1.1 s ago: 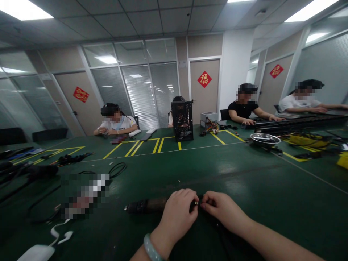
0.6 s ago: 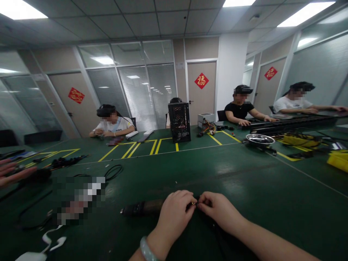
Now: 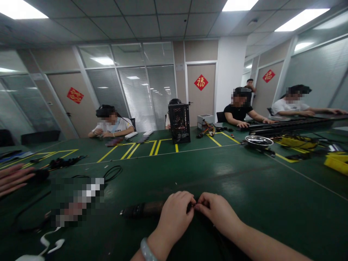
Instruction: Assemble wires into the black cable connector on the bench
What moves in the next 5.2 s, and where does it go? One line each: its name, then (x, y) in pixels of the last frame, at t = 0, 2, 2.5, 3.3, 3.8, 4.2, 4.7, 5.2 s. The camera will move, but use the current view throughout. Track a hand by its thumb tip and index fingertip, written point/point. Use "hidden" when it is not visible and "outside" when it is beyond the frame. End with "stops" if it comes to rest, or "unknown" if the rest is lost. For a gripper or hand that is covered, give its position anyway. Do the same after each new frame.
black cylindrical connector body with cable: (160, 209) hidden hidden (196, 186) (162, 201) (162, 202) (160, 212) (159, 212)
left hand: (190, 207)/(194, 205) (199, 215)/(198, 196) unknown

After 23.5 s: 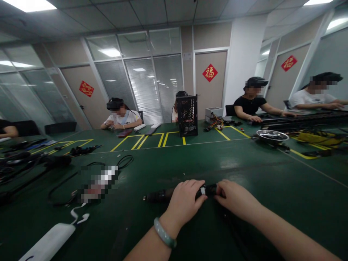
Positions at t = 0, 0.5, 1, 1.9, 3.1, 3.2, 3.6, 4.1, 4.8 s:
black cylindrical connector body with cable: (179, 194) (175, 194) (174, 195) (171, 196) stops
left hand: (207, 198)/(206, 182) (199, 199)/(201, 185) (203, 199)/(205, 193) (201, 197)/(202, 194) (201, 199)/(201, 199) stops
right hand: (218, 196)/(221, 197) (214, 199)/(214, 200) (213, 195)/(211, 196) (209, 196)/(207, 198) (209, 197)/(209, 200) stops

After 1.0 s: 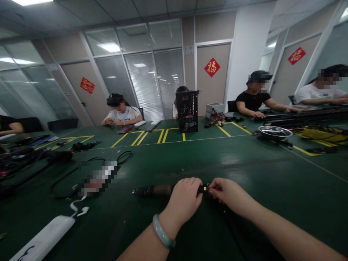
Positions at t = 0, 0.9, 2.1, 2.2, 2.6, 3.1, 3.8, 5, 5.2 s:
left hand: (201, 195)/(203, 189) (199, 193)/(199, 190) (199, 195)/(199, 195) (199, 196)/(199, 195) (199, 196)/(199, 194) stops

